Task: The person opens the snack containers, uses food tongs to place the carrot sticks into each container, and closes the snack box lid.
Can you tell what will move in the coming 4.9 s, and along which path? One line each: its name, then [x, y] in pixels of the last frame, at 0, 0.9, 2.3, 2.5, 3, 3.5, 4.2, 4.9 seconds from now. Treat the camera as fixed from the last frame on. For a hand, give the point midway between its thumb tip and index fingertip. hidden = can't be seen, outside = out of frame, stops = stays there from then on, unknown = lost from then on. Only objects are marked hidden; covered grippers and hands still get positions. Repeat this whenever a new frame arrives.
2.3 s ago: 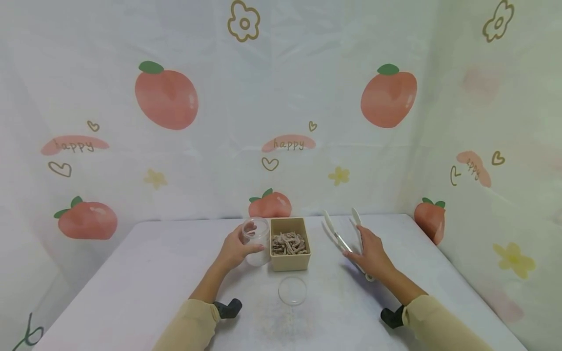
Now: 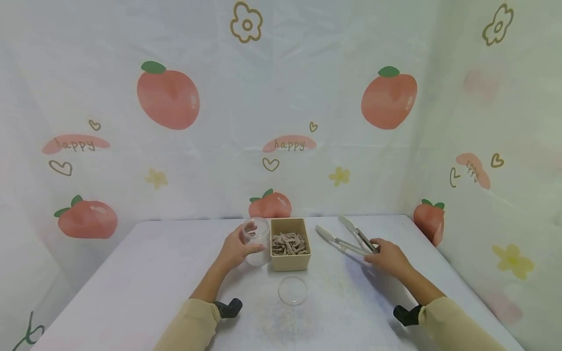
white and steel food tongs: [350, 241] [352, 225] [340, 195] [333, 197] [321, 209] [310, 218] [303, 222] [308, 222]
right hand: [367, 252] [371, 222] [359, 179] [352, 181] [337, 191] [323, 199] [301, 215] [307, 217]

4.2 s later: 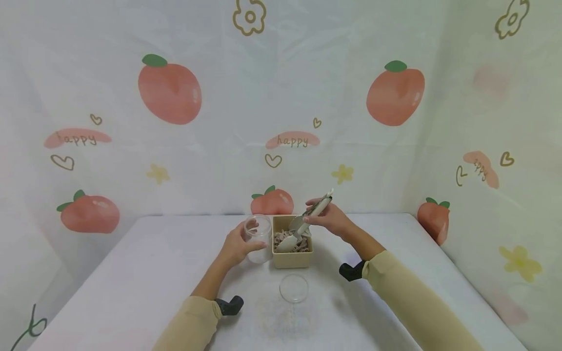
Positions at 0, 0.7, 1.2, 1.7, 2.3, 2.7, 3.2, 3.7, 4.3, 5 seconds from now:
white and steel food tongs: [306, 220] [311, 220] [312, 223] [313, 222] [318, 217] [320, 216] [319, 217] [323, 211] [324, 199] [307, 192]
bunch of brownish snack sticks: hidden hidden hidden [289, 239] [289, 234] [290, 233] [290, 233] [292, 226] [288, 213] [268, 206]
right hand: [303, 213] [310, 215] [309, 222] [310, 222] [314, 217] [315, 215] [316, 215] [319, 211] [319, 197] [302, 190]

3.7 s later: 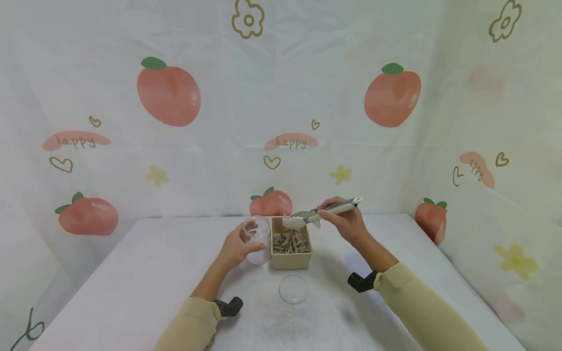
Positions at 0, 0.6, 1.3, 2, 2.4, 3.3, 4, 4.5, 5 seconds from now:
white and steel food tongs: [321, 212] [323, 200] [305, 193] [295, 204] [293, 207] [294, 212] [313, 209] [323, 216] [324, 226]
bunch of brownish snack sticks: [291, 227] [287, 214] [267, 207] [259, 218] [258, 221] [257, 257] stops
right hand: [318, 211] [318, 197] [301, 190] [292, 202] [290, 205] [291, 211] [310, 207] [322, 215] [322, 224]

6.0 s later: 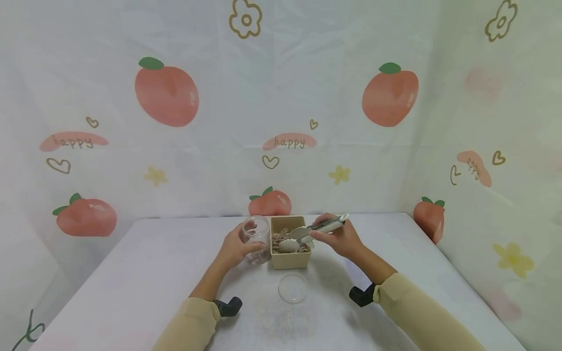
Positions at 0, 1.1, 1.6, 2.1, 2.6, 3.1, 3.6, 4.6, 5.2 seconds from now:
white and steel food tongs: [313, 230] [315, 227] [319, 220] [320, 215] [321, 208] [316, 202] [296, 198] [294, 211] [302, 207]
bunch of brownish snack sticks: hidden [289, 241] [289, 234] [289, 227] [287, 218] [280, 210] [259, 208] [258, 226] hidden
right hand: [310, 231] [309, 229] [314, 220] [316, 214] [315, 206] [310, 199] [291, 197] [289, 209] [298, 205]

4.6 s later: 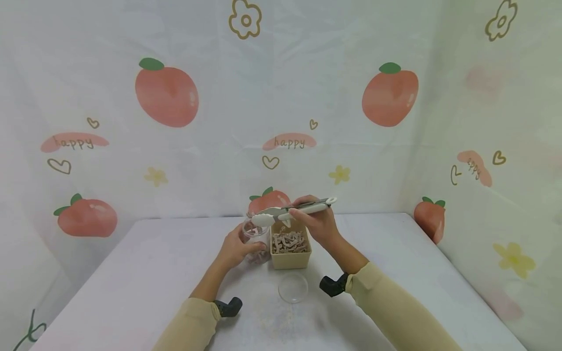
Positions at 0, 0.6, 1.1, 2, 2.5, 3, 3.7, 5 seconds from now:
white and steel food tongs: [293, 212] [302, 207] [314, 209] [310, 219] [308, 222] [308, 220] [307, 219] [314, 217]
right hand: [289, 209] [298, 205] [310, 206] [309, 217] [307, 219] [307, 216] [305, 216] [310, 215]

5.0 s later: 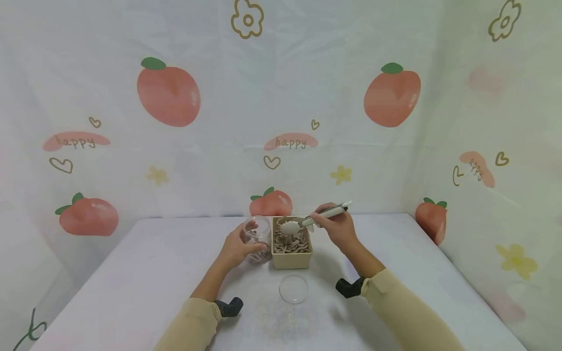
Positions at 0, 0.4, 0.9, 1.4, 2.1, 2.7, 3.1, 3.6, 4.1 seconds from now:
white and steel food tongs: [315, 217] [319, 213] [315, 202] [302, 198] [295, 211] [307, 207] [317, 214] [313, 223] [308, 226]
bunch of brownish snack sticks: [287, 229] [287, 221] [278, 209] [263, 206] [259, 226] hidden hidden hidden hidden
right hand: [311, 215] [315, 210] [310, 199] [296, 195] [291, 208] [305, 203] [314, 210] [314, 218] [306, 223]

